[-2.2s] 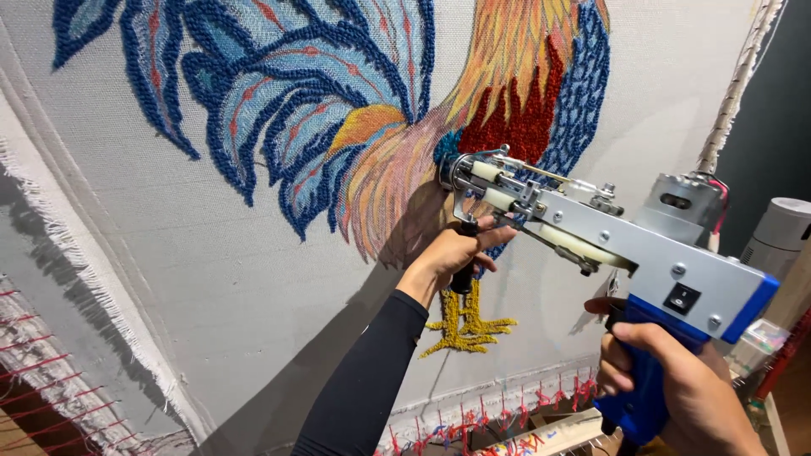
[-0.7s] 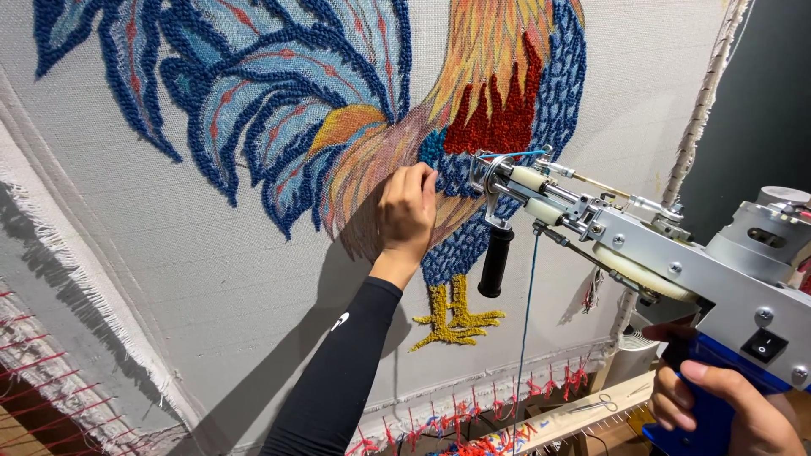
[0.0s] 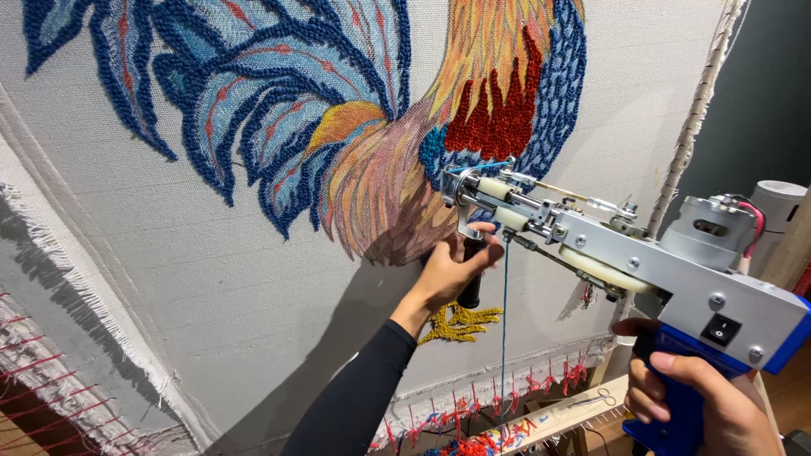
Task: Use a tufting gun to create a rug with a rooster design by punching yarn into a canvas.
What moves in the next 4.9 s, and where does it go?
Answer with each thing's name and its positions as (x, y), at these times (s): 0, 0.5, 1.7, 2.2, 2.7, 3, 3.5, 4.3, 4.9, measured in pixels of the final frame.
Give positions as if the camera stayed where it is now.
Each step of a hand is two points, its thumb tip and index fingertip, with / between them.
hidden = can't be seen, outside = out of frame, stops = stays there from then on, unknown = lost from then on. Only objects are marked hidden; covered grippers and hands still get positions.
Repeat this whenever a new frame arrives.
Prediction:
silver and blue tufting gun: (640, 261) (638, 256) (580, 237) (580, 234) (577, 236) (598, 240) (671, 261) (680, 254) (672, 258)
blue yarn strand: (504, 310) (502, 318) (504, 328) (506, 346) (499, 290) (540, 304) (537, 318) (552, 306) (535, 310)
left hand: (498, 249)/(495, 237) (517, 252)/(513, 246) (482, 224)/(484, 223) (480, 219)/(485, 218) (476, 215)/(483, 216) (480, 228)/(480, 210) (536, 248)/(540, 256) (456, 175)/(441, 166) (473, 211)/(461, 216)
right hand: (660, 358)/(630, 344) (661, 349)/(628, 337) (567, 318)/(549, 318) (569, 313)/(550, 312) (565, 314)/(548, 314) (601, 329)/(588, 330) (684, 366)/(684, 388) (693, 352)/(694, 375) (693, 356)/(679, 353)

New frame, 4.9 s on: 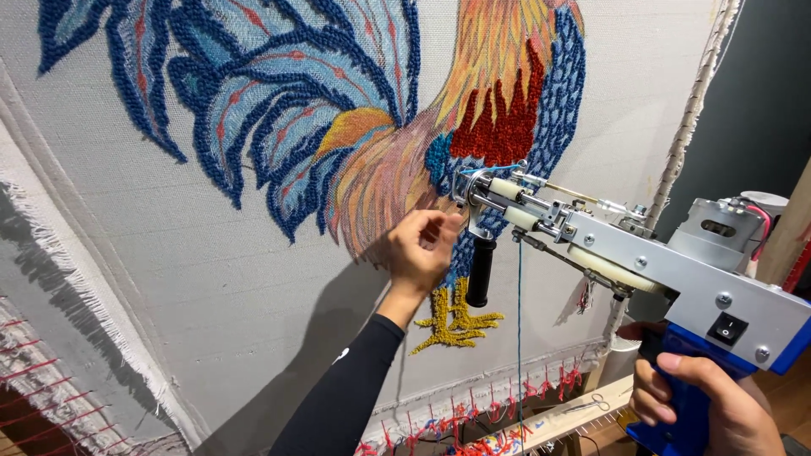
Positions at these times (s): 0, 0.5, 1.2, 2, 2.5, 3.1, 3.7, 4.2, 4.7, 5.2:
silver and blue tufting gun: (646, 263) (635, 259) (590, 246) (576, 236) (593, 235) (650, 254) (686, 257) (679, 258) (668, 259) (673, 263)
blue yarn strand: (520, 317) (518, 324) (502, 324) (501, 334) (472, 338) (518, 323) (540, 310) (533, 305) (527, 310) (533, 312)
left hand: (458, 220)/(447, 226) (505, 257)/(503, 235) (500, 254)/(485, 238) (479, 233)/(468, 216) (481, 226)/(478, 212) (526, 243)/(526, 223) (483, 200)/(499, 186) (442, 176)/(461, 177) (444, 181)/(457, 182) (446, 176)/(451, 182)
right hand: (668, 357)/(656, 355) (660, 347)/(641, 341) (597, 329)/(583, 328) (566, 317)/(547, 317) (592, 313)/(588, 325) (677, 359)/(656, 356) (709, 364)/(654, 338) (699, 361)/(661, 344) (691, 361)/(689, 388) (696, 359)/(690, 375)

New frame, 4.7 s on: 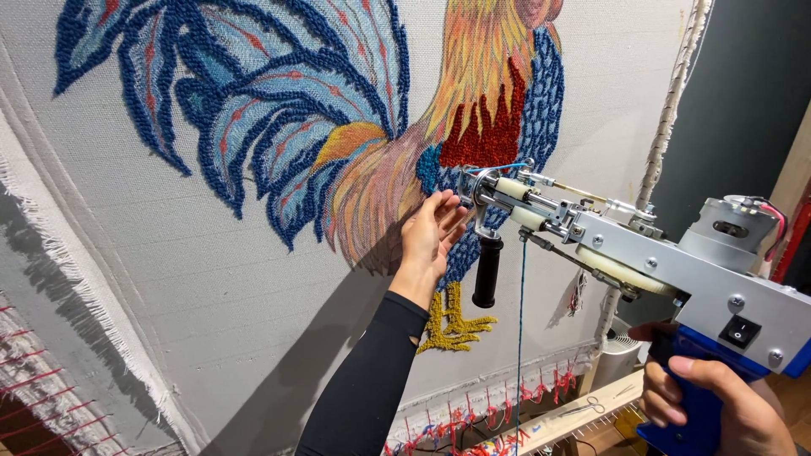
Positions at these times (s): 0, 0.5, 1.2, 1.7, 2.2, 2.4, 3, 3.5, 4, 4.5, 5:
silver and blue tufting gun: (654, 263) (658, 267) (651, 268) (657, 266) (633, 259) (631, 258) (636, 256) (626, 252) (570, 239) stops
blue yarn strand: (521, 317) (527, 318) (518, 324) (521, 325) (511, 329) (503, 329) (509, 328) (505, 329) (482, 316) (489, 327) (514, 302)
left hand: (437, 193)/(450, 194) (438, 189)/(443, 195) (444, 212)/(456, 218) (475, 232)/(476, 224) (517, 256)/(519, 262) (517, 260)/(519, 271) (522, 265)/(521, 267) (520, 263)/(517, 263) (479, 238)/(477, 238) (460, 243)/(470, 238) (475, 230)/(473, 228)
right hand: (680, 363)/(680, 389) (684, 360)/(679, 376) (680, 361)/(671, 362) (687, 358)/(684, 368) (665, 347)/(642, 340) (662, 344)/(642, 338) (672, 345)/(650, 338) (659, 334)/(634, 333) (565, 314)/(543, 305) stops

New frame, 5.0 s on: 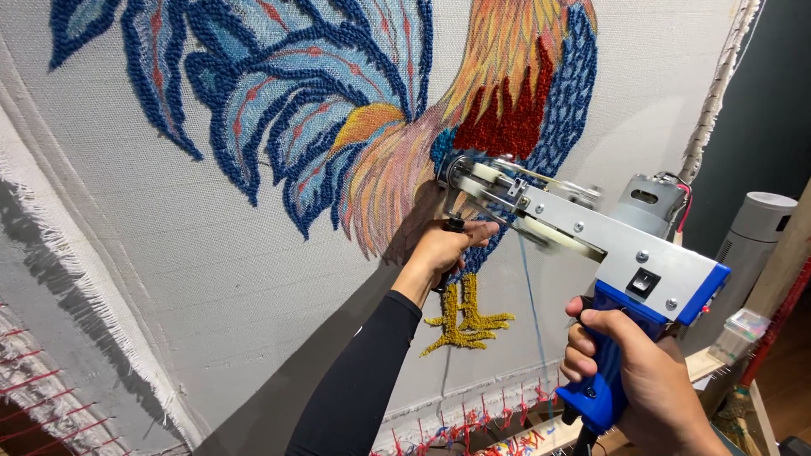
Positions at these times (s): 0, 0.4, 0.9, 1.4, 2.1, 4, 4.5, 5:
silver and blue tufting gun: (598, 238) (602, 235) (660, 264) (666, 279) (528, 275) hidden hidden (335, 320)
blue yarn strand: (532, 304) (549, 295) (571, 325) (564, 340) (462, 376) hidden (668, 169) (545, 258)
left hand: (495, 228)/(491, 227) (499, 222)/(497, 226) (538, 250)/(550, 243) (546, 258)/(545, 265) (423, 316)/(422, 308) unknown
right hand: (589, 314)/(569, 314) (595, 317)/(576, 316) (680, 359)/(652, 348) (694, 377)/(664, 364) (701, 255)/(564, 277) (681, 364)/(663, 367) outside (564, 182)/(586, 198)

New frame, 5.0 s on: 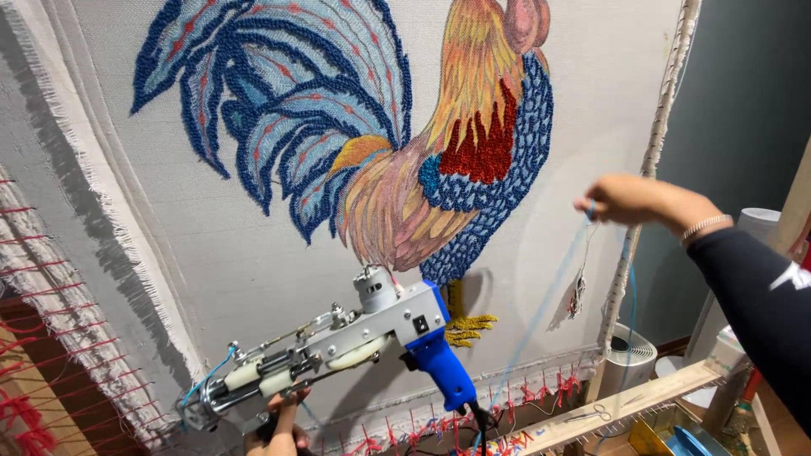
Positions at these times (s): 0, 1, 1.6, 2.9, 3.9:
silver and blue tufting gun: (357, 336) (570, 306) (650, 277) (648, 274) (619, 288)
blue yarn strand: (558, 279) hidden (515, 338) (522, 347) (525, 347)
left hand: (286, 421)/(291, 418) (453, 319)/(458, 315) (524, 275)/(529, 278) (535, 277)/(535, 290) (505, 269)/(500, 275)
right hand: (573, 206)/(595, 221) (609, 349)/(586, 363) (673, 336)/(651, 342) (672, 327)/(650, 339) (605, 343)/(583, 353)

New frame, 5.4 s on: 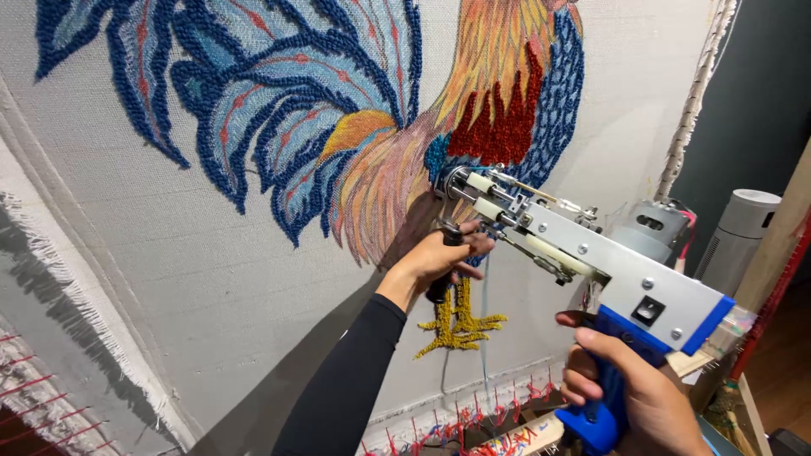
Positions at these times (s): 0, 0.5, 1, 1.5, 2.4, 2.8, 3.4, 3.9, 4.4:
silver and blue tufting gun: (601, 258) (656, 281) (637, 280) (615, 270) (599, 257) (584, 241) (595, 238) (656, 267) (635, 274)
blue yarn strand: (484, 336) (513, 337) (500, 350) (492, 345) (488, 328) (493, 326) (482, 318) (507, 331) (500, 338)
left hand: (478, 246)/(479, 228) (525, 262)/(534, 266) (517, 265)/(525, 270) (505, 255)/(507, 261) (489, 239)/(486, 239) (478, 229)/(477, 232) (485, 226)/(479, 216) (527, 247)/(536, 259) (517, 261)/(523, 269)
right hand: (585, 331)/(561, 326) (666, 382)/(668, 403) (653, 377)/(656, 394) (624, 364)/(625, 377) (592, 348)/(561, 325) (567, 319)/(554, 313) (590, 324)/(561, 305) (678, 372)/(671, 379) (658, 368)/(648, 363)

